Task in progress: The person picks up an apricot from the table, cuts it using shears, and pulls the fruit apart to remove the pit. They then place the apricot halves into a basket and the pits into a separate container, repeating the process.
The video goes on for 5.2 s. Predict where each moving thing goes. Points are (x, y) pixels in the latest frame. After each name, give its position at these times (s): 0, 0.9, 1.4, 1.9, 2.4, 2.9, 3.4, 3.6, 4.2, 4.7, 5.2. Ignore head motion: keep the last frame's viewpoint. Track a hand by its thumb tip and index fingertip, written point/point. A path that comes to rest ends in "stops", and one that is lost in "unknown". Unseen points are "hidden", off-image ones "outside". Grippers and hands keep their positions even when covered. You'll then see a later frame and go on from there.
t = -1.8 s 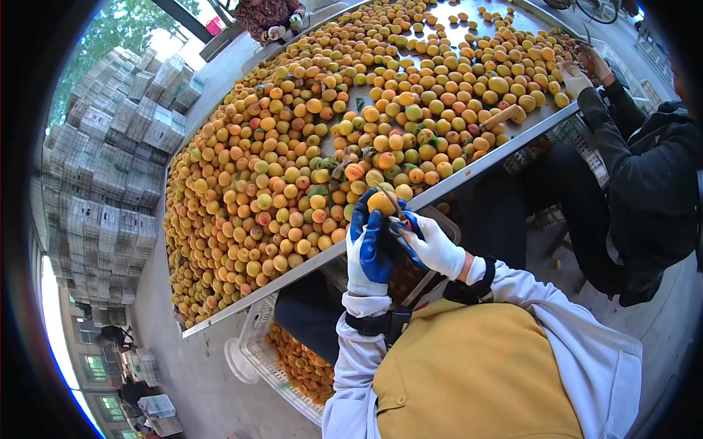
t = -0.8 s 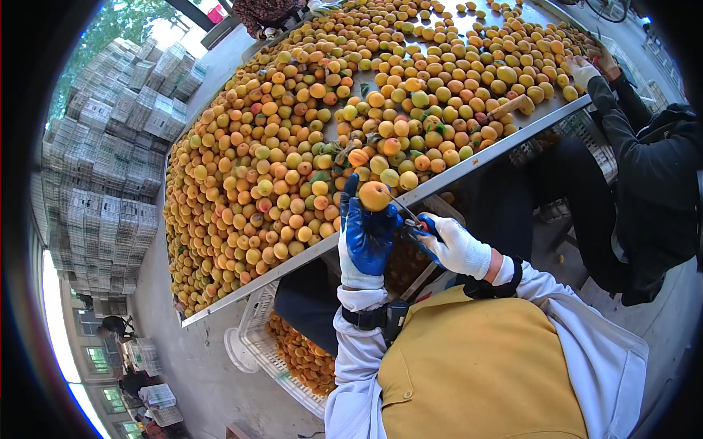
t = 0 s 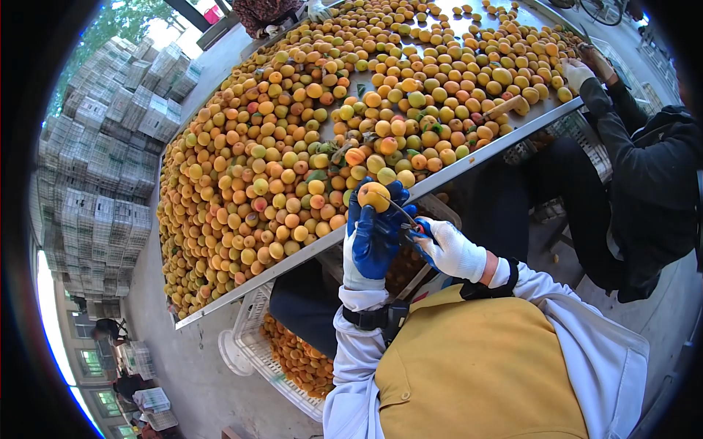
curved knife with red handle: (411, 221) (417, 211) (417, 213) (414, 217) (415, 213) (432, 179) (421, 194) (424, 201) (443, 202) (424, 179) (421, 178)
yellow-orange apricot: (373, 198) (401, 198) (406, 196) (400, 197) (411, 199) (414, 206) (416, 232) (417, 234) (361, 222) (382, 242) (397, 237)
left hand: (365, 208)/(372, 182) (393, 201)/(408, 188) (397, 193)/(414, 189) (398, 187)/(410, 189) (406, 194)/(418, 191) (420, 213)/(407, 185) (417, 221)/(410, 209) (408, 221)/(413, 214) (345, 218)/(369, 206) (357, 224)/(378, 219) (379, 224)/(393, 219)
right hand: (414, 238)/(408, 236) (410, 225)/(406, 227) (413, 224)/(410, 226) (407, 225)/(403, 221) (420, 227)/(409, 235) (428, 192)/(432, 207) (415, 209)/(405, 217) (414, 211)/(409, 223) (413, 229)/(408, 213) (407, 191)/(395, 198) (390, 189)/(385, 193)

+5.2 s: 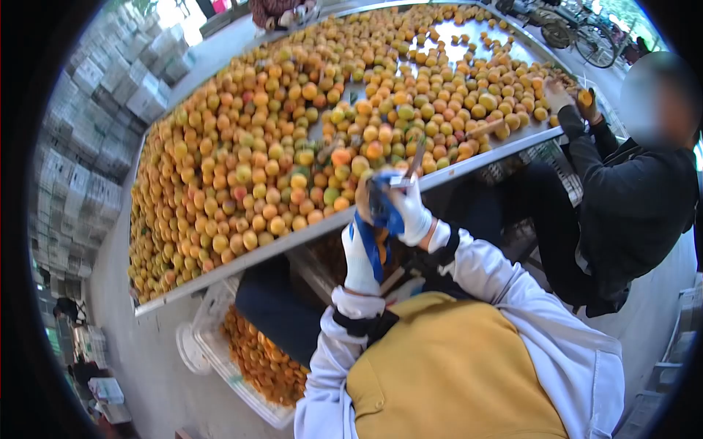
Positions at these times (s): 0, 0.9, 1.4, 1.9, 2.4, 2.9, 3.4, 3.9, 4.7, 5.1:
curved knife with red handle: (408, 177) (427, 147) (445, 150) (435, 154) (418, 179) (422, 161) (359, 212) (361, 211) (374, 223) (395, 193)
yellow-orange apricot: (377, 233) (351, 223) (363, 223) (371, 209) (384, 236) (358, 233) (355, 238) (358, 235) (310, 264) hidden
left hand: (361, 218)/(375, 215) (344, 212)/(357, 209) (351, 205)/(357, 195) (361, 203)/(365, 199) (388, 239)/(387, 214) (342, 211)/(355, 214) (332, 211)/(355, 214) (344, 215)/(355, 211) (285, 250)/(302, 240) (213, 321)/(191, 313)
right hand: (377, 183)/(371, 187) (404, 150)/(388, 159) (420, 135)/(404, 152) (413, 143)/(397, 158) (399, 168)/(401, 181) (401, 160)/(395, 174) (356, 235)/(354, 216) (359, 232)/(365, 211) (369, 245)/(369, 228) (397, 211)/(399, 202)

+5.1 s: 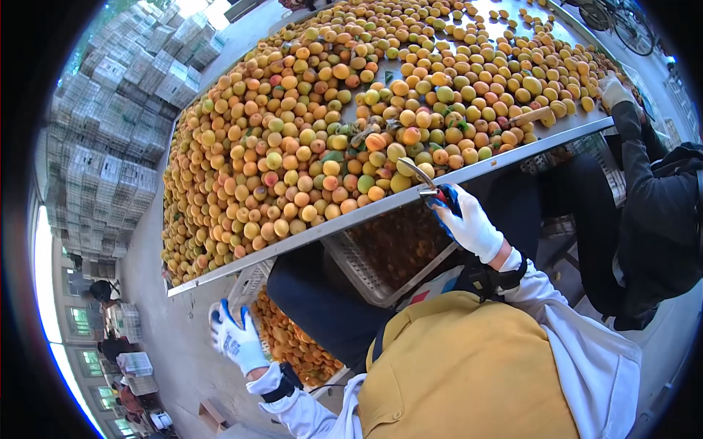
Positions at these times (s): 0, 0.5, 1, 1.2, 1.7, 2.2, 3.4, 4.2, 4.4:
curved knife with red handle: (432, 188) (459, 196) (415, 208) (405, 204) (421, 176) (410, 199) (410, 211) (414, 177) (413, 181)
orange apricot with red blush: (376, 142) (376, 141) (360, 166) (365, 178) (370, 186) (365, 194) (388, 186) (395, 205) (399, 207)
left hand: (241, 310)/(220, 302) (386, 151)/(365, 136) (373, 182)/(359, 157) (374, 193)/(365, 167) (379, 199)/(351, 163) (369, 201)/(358, 175) (393, 182)/(398, 188) (407, 206)/(398, 191) (393, 203)/(398, 198)
right hand: (433, 208)/(435, 197) (456, 217)/(459, 205) (415, 224)/(417, 212) (404, 221)/(410, 212) (411, 195)/(411, 193) (411, 214)/(408, 214) (403, 223)/(400, 218) (408, 192)/(411, 198) (409, 196)/(406, 205)

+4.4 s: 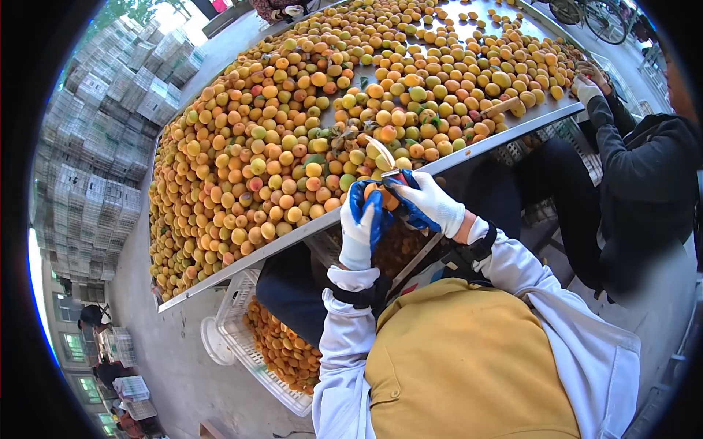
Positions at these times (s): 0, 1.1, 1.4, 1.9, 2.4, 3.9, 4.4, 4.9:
curved knife with red handle: (392, 170) (427, 139) (429, 160) (446, 142) (445, 136) (449, 172) (400, 191) (392, 193)
orange apricot with red blush: (380, 195) (381, 219) (390, 225) (396, 223) (365, 202) hidden hidden hidden
greenish-yellow apricot: hidden hidden hidden hidden hidden (364, 147) (359, 162) (372, 175)
left hand: (374, 192)/(379, 188) (358, 190)/(386, 198) (369, 190)/(388, 187) (400, 203)/(393, 186) (340, 173)/(367, 178) (375, 149)/(361, 147) (363, 173)/(354, 144) (374, 183)/(365, 163)
right hand: (389, 184)/(387, 195) (403, 145)/(398, 164) (395, 163)/(394, 173) (420, 139)/(419, 162) (423, 134)/(423, 161) (446, 187)/(443, 179) (400, 208)/(400, 197) (395, 212)/(394, 197)

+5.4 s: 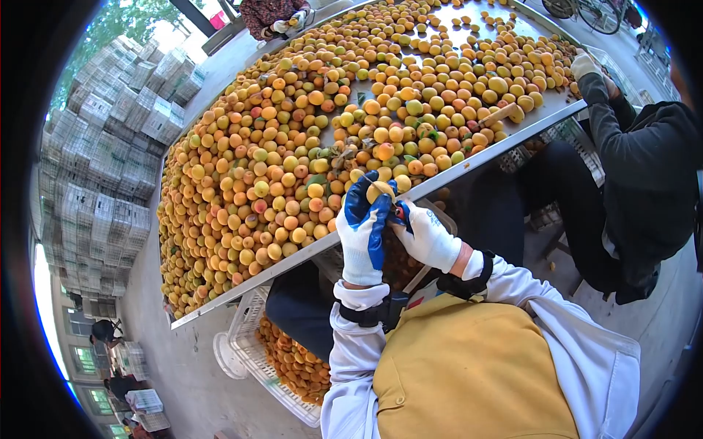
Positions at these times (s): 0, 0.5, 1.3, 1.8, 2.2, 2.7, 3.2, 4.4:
curved knife with red handle: (397, 207) (395, 211) (408, 203) (404, 205) (437, 186) (407, 185) (423, 181) (421, 224)
greenish-yellow apricot: (380, 193) (376, 193) (399, 187) (392, 197) (380, 197) (402, 219) (412, 214) (387, 199)
left hand: (380, 195)/(378, 179) (381, 188)/(382, 185) (389, 187)/(406, 183) (392, 187)/(401, 193) (388, 197)/(381, 192) (416, 224)/(400, 199) (398, 206)/(403, 198) (394, 213)/(382, 179)
right hand: (389, 224)/(392, 210) (390, 226)/(392, 236) (402, 218)/(402, 211) (405, 218)/(403, 231) (425, 198)/(419, 204) (410, 200)/(405, 213) (420, 200)/(413, 213) (426, 243)/(424, 238)

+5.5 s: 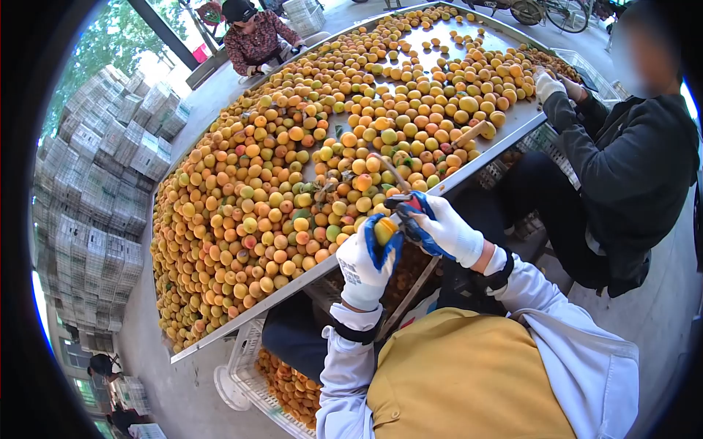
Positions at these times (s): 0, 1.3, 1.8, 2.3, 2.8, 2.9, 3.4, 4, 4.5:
curved knife with red handle: (408, 194) (425, 198) (428, 170) (432, 176) (432, 171) (433, 173) (420, 191) (434, 191) (413, 217)
greenish-yellow apricot: (386, 230) (366, 232) (386, 245) (390, 244) (390, 246) (391, 246) (391, 249) (385, 245) (386, 249)
left hand: (394, 233)/(381, 217) (338, 228)/(363, 210) (364, 228)/(389, 223) (366, 226)/(388, 229) (387, 237)/(390, 226) (381, 229)/(392, 227) (402, 242)/(393, 230) (360, 224)/(385, 230) (371, 231)/(391, 235)
right hand: (404, 212)/(397, 210) (406, 215)/(396, 195) (409, 171)/(398, 182) (412, 171)/(404, 192) (412, 169)/(415, 195) (413, 170)/(414, 193) (398, 194)/(394, 215) (408, 196)/(398, 205) (398, 230)/(398, 220)

